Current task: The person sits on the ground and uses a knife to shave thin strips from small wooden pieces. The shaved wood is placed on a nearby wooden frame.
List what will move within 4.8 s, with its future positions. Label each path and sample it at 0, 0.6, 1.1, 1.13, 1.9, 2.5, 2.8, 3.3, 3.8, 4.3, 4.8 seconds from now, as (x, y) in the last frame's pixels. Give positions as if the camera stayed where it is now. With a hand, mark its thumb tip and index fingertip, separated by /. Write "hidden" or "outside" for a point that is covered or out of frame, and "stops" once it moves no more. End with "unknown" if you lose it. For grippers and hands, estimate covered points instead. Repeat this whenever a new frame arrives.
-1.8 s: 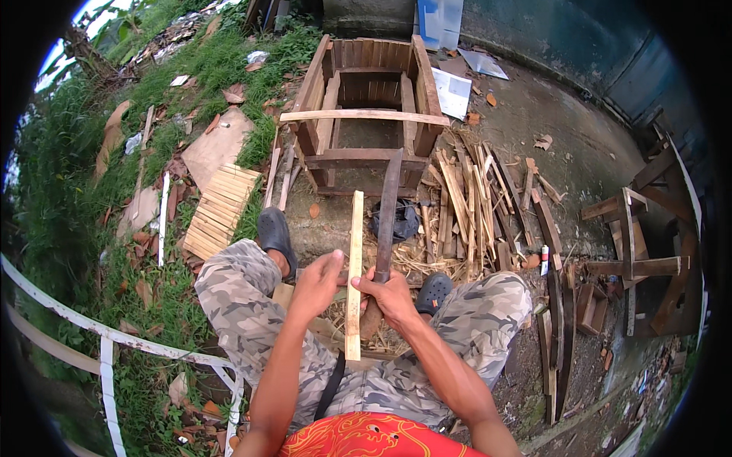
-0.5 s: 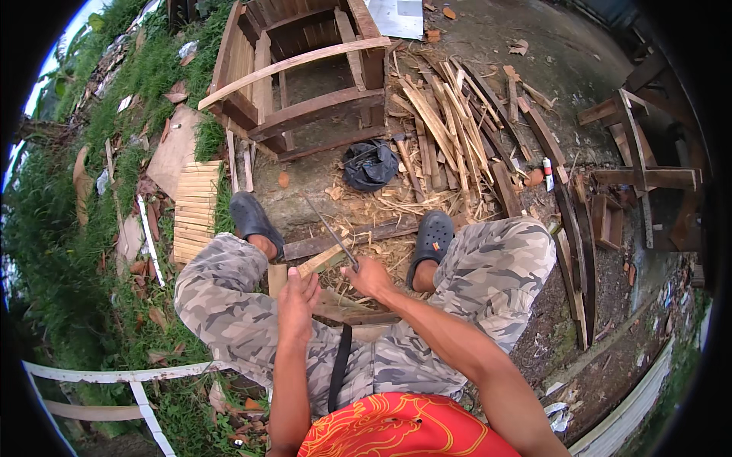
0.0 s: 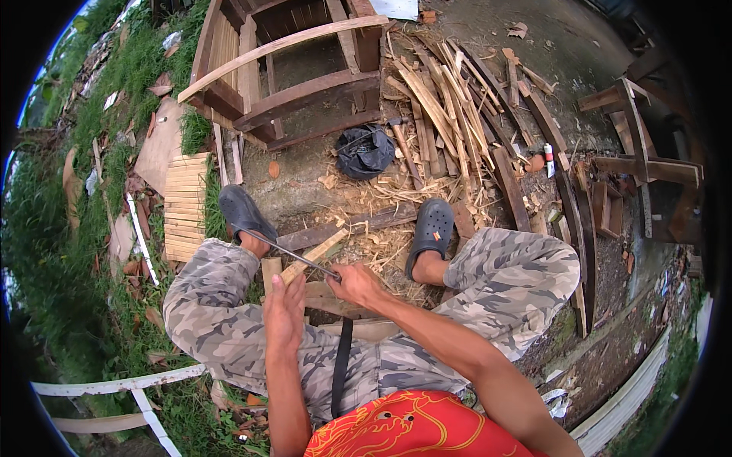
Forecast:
long dark-bladed machete: (302, 259) (318, 252) (350, 244) (349, 244) (367, 243) (312, 252) (326, 247) (314, 247) (315, 248) (345, 244) (346, 241)
left hand: (271, 277)/(294, 272) (268, 275)/(291, 269) (278, 274)/(298, 271) (276, 274)/(297, 270) (266, 271)/(281, 257) (287, 280)/(301, 269) (291, 282)/(301, 266) (285, 280)/(297, 267) (277, 281)/(290, 265) (276, 281)/(285, 264) (271, 281)/(280, 264)
right hand: (334, 276)/(341, 276) (352, 273)/(357, 271) (367, 271)/(372, 268) (368, 271)/(372, 268) (386, 278)/(390, 276) (344, 274)/(346, 271) (354, 271)/(358, 269) (345, 269)/(349, 266) (348, 273)/(351, 268) (364, 265)/(369, 265) (361, 264)/(366, 263)

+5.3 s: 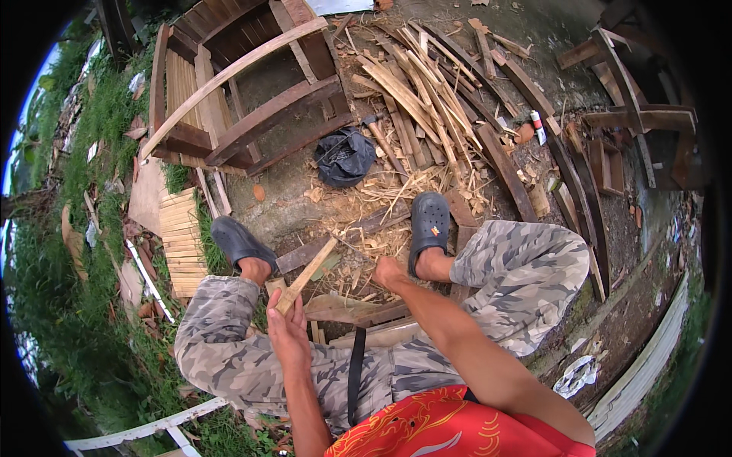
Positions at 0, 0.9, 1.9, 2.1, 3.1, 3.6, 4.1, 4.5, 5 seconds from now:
long dark-bladed machete: (357, 250) (342, 247) (367, 231) (369, 233) (310, 299) (313, 293) (315, 293) (305, 292) (322, 277)
pale narrow wooden slat: (307, 274) (306, 275) (306, 288) (311, 288) (319, 282) (321, 280) (324, 280) (327, 285) (328, 285)
left hand: (268, 309)/(277, 289) (271, 306)/(278, 284) (296, 308)/(293, 296) (301, 311)/(298, 296) (305, 313)/(319, 306) (308, 314)/(322, 307) (310, 318)/(324, 312) (316, 319)/(326, 319) (317, 322)/(328, 323)
right hand: (375, 271)/(380, 271) (365, 266)/(370, 261) (392, 252)/(399, 245) (395, 261)/(406, 253) (352, 319)/(358, 311) (353, 315)/(359, 310) (352, 315)/(357, 308) (349, 313)/(352, 305) (354, 310)/(355, 301)

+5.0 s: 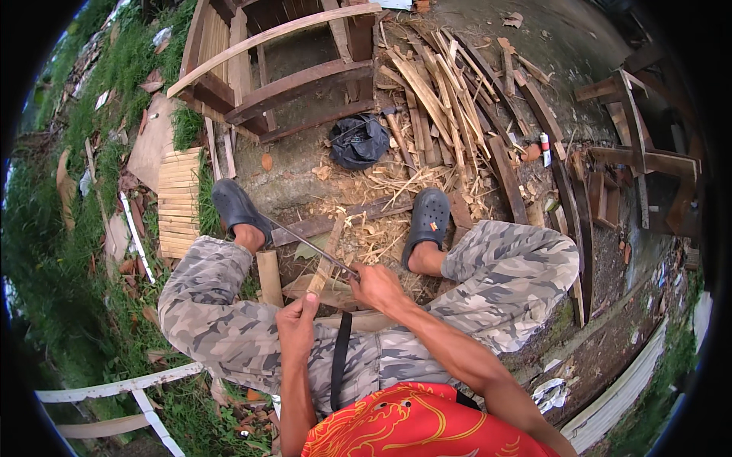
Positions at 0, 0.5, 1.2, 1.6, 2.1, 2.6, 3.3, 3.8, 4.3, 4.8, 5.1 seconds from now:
long dark-bladed machete: (320, 251) (311, 259) (310, 262) (285, 278) (291, 269) (346, 236) (331, 252) (359, 244) (306, 253) (353, 236) (359, 237)
pale narrow wooden slat: (326, 259) (327, 255) (317, 254) (313, 251) (313, 251) (296, 250) (297, 240) (295, 245) (298, 248) (307, 250) (306, 249)
left hand: (310, 294)/(320, 298) (311, 293)/(318, 307) (292, 288)/(308, 285) (280, 285)/(296, 283) (283, 285)/(299, 282) (263, 272)/(281, 272) (256, 262)/(276, 262) (256, 267)/(276, 268) (265, 274)/(282, 274) (278, 278)/(291, 293) (274, 280)/(284, 294)
right hand: (347, 289)/(349, 281) (345, 290)/(346, 282) (335, 293)/(339, 286) (331, 288)/(335, 285) (337, 285)/(339, 280) (355, 263)/(362, 262) (356, 267)/(360, 267) (367, 270)/(373, 272) (346, 270)/(344, 265) (358, 265)/(364, 268) (368, 264)/(375, 266)

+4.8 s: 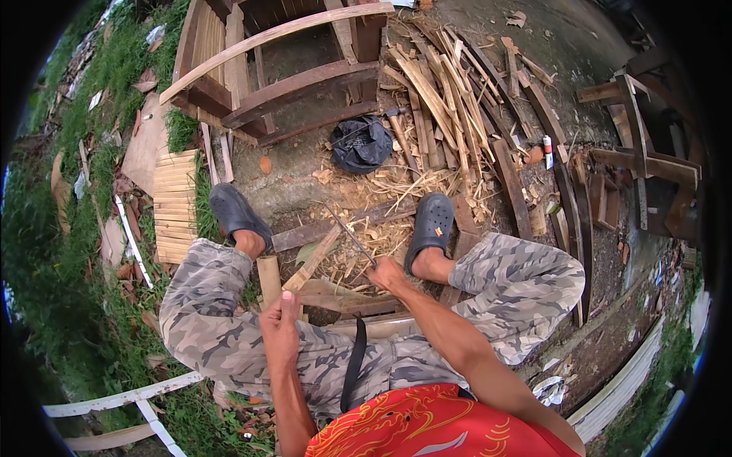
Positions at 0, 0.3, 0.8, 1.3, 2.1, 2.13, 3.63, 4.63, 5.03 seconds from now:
long dark-bladed machete: (356, 241) (362, 241) (317, 251) (338, 243) (347, 243) (352, 244) (327, 245) (316, 253) (363, 244)
left hand: (284, 290)/(297, 305) (279, 293)/(290, 306) (282, 290)/(293, 310) (281, 298)/(294, 307) (276, 298)/(287, 314) (276, 297)/(287, 313) (263, 283)/(278, 282) (292, 279)/(305, 275) (281, 279)/(294, 278)
right hand: (362, 271)/(367, 273) (371, 268)/(378, 271) (351, 278)/(357, 278) (354, 272)/(359, 272) (357, 270)/(362, 269) (358, 269)/(364, 269) (344, 275)/(350, 274) (334, 285)/(341, 283) (369, 271)/(376, 270)

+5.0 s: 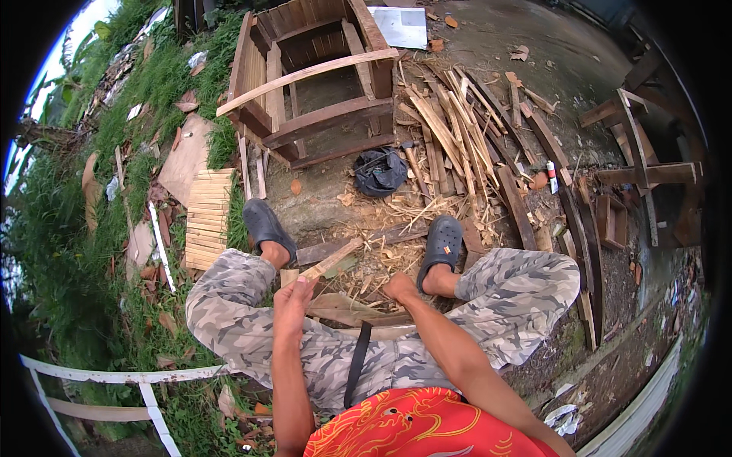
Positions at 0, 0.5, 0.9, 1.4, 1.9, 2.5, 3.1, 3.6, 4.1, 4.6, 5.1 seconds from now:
long dark-bladed machete: (379, 262) (387, 252) (435, 226) (413, 234) (391, 218) (403, 205) (354, 240) (326, 265) (322, 268) (329, 265) (315, 268)
pale narrow wooden slat: (327, 263) (299, 227) (262, 89) (295, 65) (284, 47) (231, 157) (333, 254) (328, 258) stops
left hand: (302, 276)/(313, 279) (259, 224)/(258, 230) (187, 121)/(197, 122) (213, 102)/(218, 112) (190, 78)/(196, 84) (174, 165)/(176, 158) (320, 255)/(316, 247) (315, 265)/(315, 260) (313, 267)/(312, 263) (317, 264)/(314, 256) (312, 275)/(308, 268)
right hand: (383, 286)/(390, 287) (401, 268)/(409, 268) (437, 261)/(450, 262) (415, 260)/(431, 262) (396, 254)/(410, 256) (396, 241)/(407, 252) (366, 280)/(381, 280) (355, 298)/(364, 295) (353, 302)/(362, 300) stops

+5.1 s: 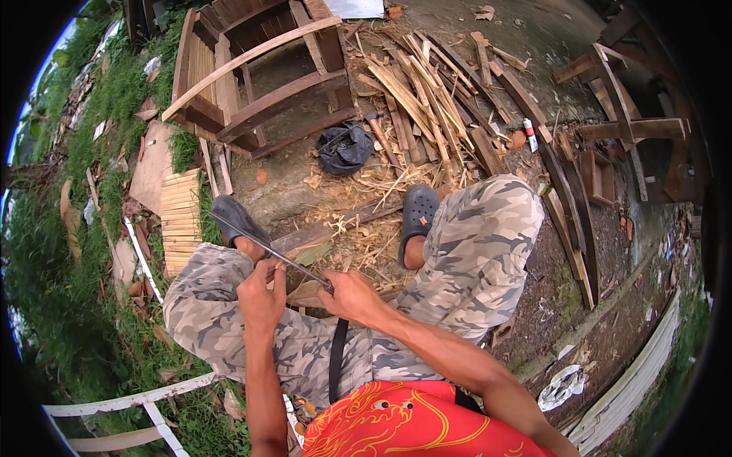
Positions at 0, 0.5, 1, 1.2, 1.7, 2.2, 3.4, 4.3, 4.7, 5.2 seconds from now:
long dark-bladed machete: (285, 259) (292, 250) (283, 254) (311, 252) (338, 250) (356, 232) (336, 240) (338, 248) (319, 257) (332, 247)
pale narrow wooden slat: (296, 250) (296, 251) (297, 254) (294, 256) (287, 255) hidden (282, 267) (281, 259) (280, 256) (276, 256)
left hand: (280, 268)/(275, 262) (276, 271)/(273, 264) (274, 276)/(269, 269) (269, 278)/(265, 272) (262, 279)/(257, 275) (275, 217)/(275, 212) (278, 299)/(272, 297) (268, 297)/(264, 297) (261, 286)/(257, 295) (252, 280)/(252, 288)
right hand: (327, 286)/(336, 285) (315, 284)/(322, 284) (317, 280)/(323, 281) (327, 275)/(333, 276) (355, 274)/(362, 271) (368, 255)/(377, 253) (349, 260)/(358, 258) (363, 255)/(368, 254) (346, 269)/(353, 267) (350, 268)/(355, 265)

